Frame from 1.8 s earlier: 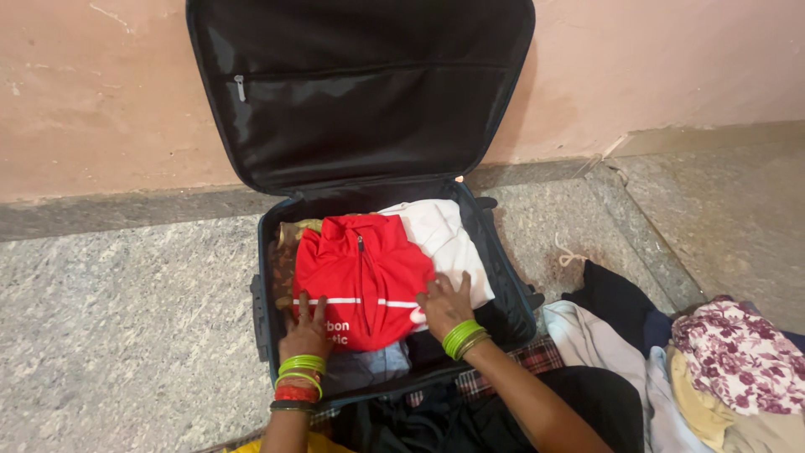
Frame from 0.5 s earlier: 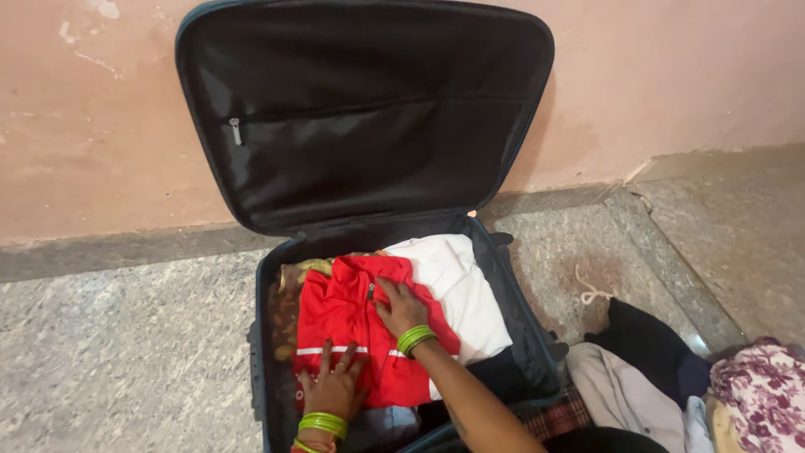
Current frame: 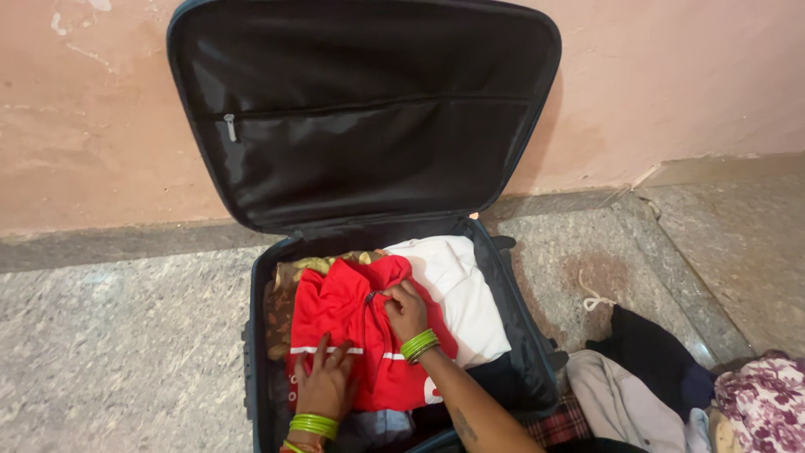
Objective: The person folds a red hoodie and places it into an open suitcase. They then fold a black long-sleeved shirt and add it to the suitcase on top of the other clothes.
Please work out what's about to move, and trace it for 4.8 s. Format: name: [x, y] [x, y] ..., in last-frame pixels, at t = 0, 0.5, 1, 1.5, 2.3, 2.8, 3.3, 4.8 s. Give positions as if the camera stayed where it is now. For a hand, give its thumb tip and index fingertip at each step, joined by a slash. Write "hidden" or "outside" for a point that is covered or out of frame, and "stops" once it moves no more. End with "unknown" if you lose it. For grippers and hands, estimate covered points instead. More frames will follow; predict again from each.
red zip-up hoodie with white print: [367, 333] [368, 330] [366, 334] [365, 338] [366, 335] [367, 336] [365, 337] [357, 315]
left hand: [357, 377]/[354, 354] [356, 358]/[353, 341] [367, 270]/[366, 270] [369, 278]/[361, 284] [382, 272]/[371, 271] [380, 279]/[372, 279] [388, 279]/[383, 280] [338, 247]/[330, 250]
right hand: [388, 299]/[385, 292] [372, 305]/[367, 280] [375, 297]/[374, 284] [369, 302]/[367, 294] [387, 300]/[387, 297] [379, 296]/[384, 295] [388, 294]/[386, 298] [367, 342]/[369, 350]

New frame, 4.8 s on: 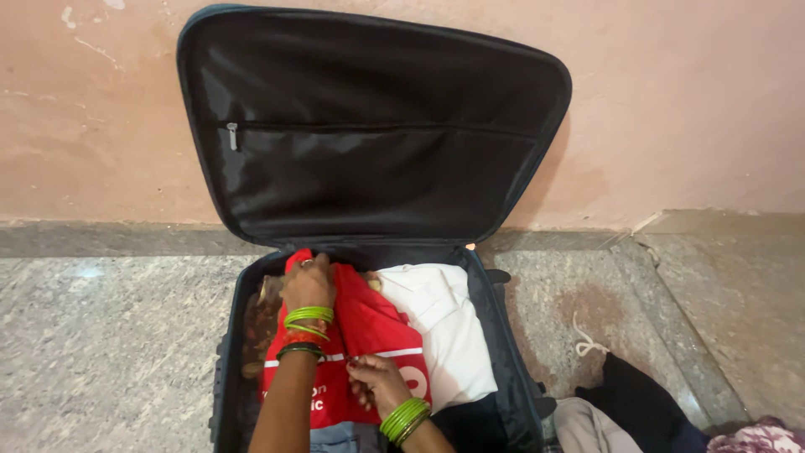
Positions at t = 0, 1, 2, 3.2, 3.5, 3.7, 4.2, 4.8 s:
red zip-up hoodie with white print: [346, 340] [343, 351] [344, 349] [374, 400] [378, 403] [376, 398] [375, 401] [367, 404]
left hand: [333, 266]/[325, 268] outside/[339, 419] [302, 385]/[279, 377] outside/[317, 424] [340, 452]/[322, 414] outside/[315, 421] [330, 420]/[323, 396] [332, 390]/[331, 371]
right hand: [353, 369]/[354, 378] [373, 398]/[373, 390] [399, 374]/[415, 360] [434, 414]/[449, 376] [439, 411]/[444, 384] [434, 411]/[439, 385] [434, 416]/[439, 391] [377, 348]/[376, 342]

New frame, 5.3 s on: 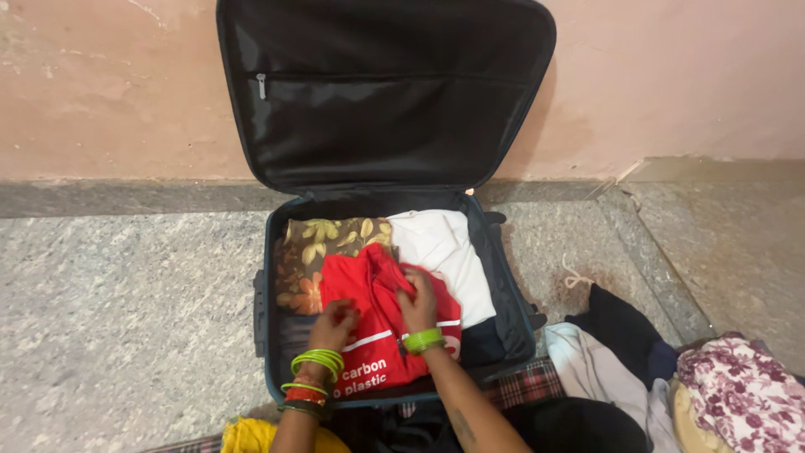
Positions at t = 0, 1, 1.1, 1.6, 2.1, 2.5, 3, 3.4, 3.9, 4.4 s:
red zip-up hoodie with white print: [385, 318] [381, 330] [383, 331] [382, 331] [383, 334] [381, 333] stops
left hand: [356, 313]/[353, 300] [334, 307]/[320, 283] [334, 311]/[336, 297] [334, 320]/[343, 290] [322, 294]/[327, 301] [314, 298]/[309, 281] [334, 304]/[309, 272] [344, 306]/[322, 298] [328, 316]/[330, 308] [321, 312]/[322, 299]
right hand: [400, 289]/[405, 277] [397, 319]/[386, 317] [421, 292]/[416, 285] [426, 293]/[425, 281] [450, 285]/[443, 278] [447, 281]/[435, 277] [435, 291]/[431, 279] [408, 300]/[416, 289] [399, 308]/[406, 283] [420, 287]/[424, 276]

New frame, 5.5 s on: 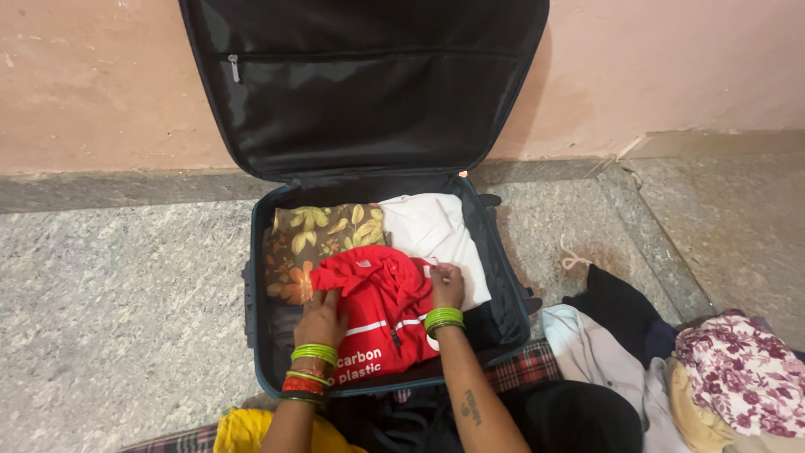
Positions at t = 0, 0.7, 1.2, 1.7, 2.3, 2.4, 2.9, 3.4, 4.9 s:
left hand: [346, 310]/[338, 289] [346, 309]/[339, 304] [345, 310]/[346, 289] [348, 304]/[349, 279] [372, 343]/[367, 339] [373, 344]/[367, 340] [375, 340]/[370, 322] [397, 334]/[379, 335] [390, 320]/[372, 323]
right hand: [431, 269]/[440, 266] [425, 274]/[431, 261] [418, 273]/[418, 269] [421, 271]/[426, 265] [391, 335]/[397, 328] [391, 338]/[395, 319] [391, 338]/[392, 322] [392, 327]/[389, 323] [388, 316]/[390, 311]

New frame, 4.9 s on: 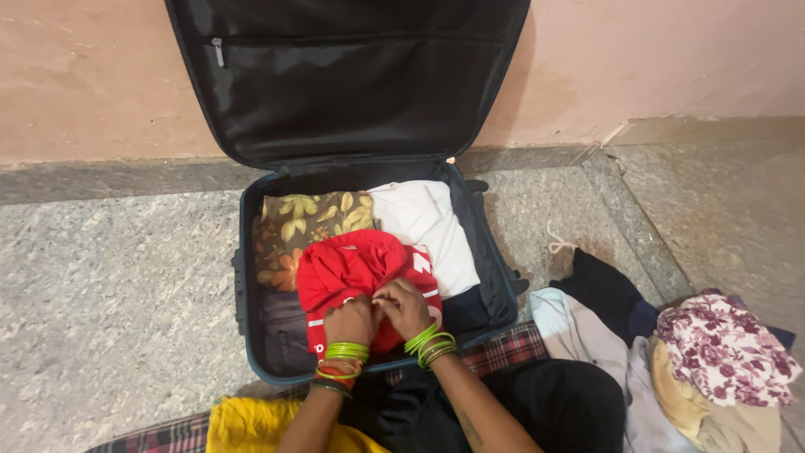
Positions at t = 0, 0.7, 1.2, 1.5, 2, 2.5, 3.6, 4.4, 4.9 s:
left hand: [381, 306]/[363, 310] [376, 315]/[369, 328] [368, 296]/[347, 302] [331, 278]/[319, 259] [343, 295]/[351, 277] [318, 275]/[304, 287] [334, 286]/[332, 247] [334, 278]/[329, 260] [330, 280]/[323, 276]
right hand: [378, 301]/[381, 296] [374, 289]/[379, 283] [411, 257]/[412, 259] [404, 262]/[411, 250] [401, 259]/[405, 257] [397, 263]/[396, 262] [392, 274]/[395, 244] [366, 290]/[370, 276] [383, 265]/[389, 247]

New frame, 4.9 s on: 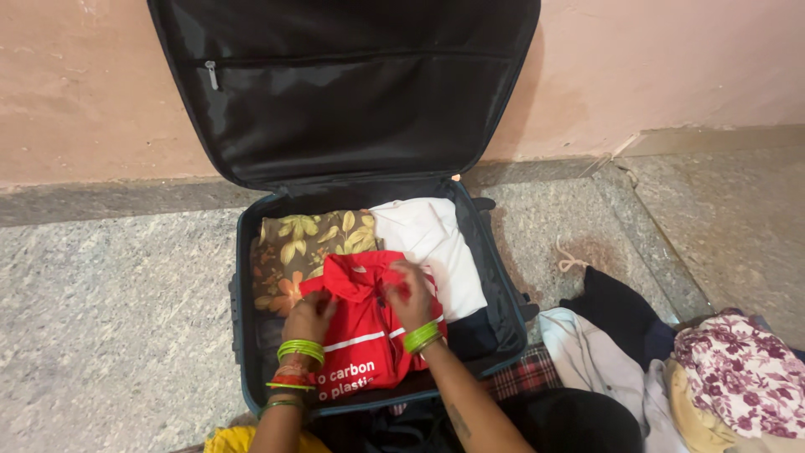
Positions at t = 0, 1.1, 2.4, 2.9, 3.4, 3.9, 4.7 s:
red zip-up hoodie with white print: [370, 320] [377, 311] [373, 315] [369, 298] [431, 285] [436, 291] [429, 283]
left hand: [331, 300]/[324, 295] [336, 361]/[317, 350] [339, 329]/[332, 302] [314, 301]/[305, 269] [406, 252]/[412, 220] [423, 355]/[451, 314] [394, 306]/[373, 277]
right hand: [386, 285]/[392, 267] [442, 280]/[450, 272] [413, 320]/[404, 297] [430, 303]/[424, 273] [450, 320]/[457, 300] [456, 340]/[465, 318] [439, 331]/[428, 289]

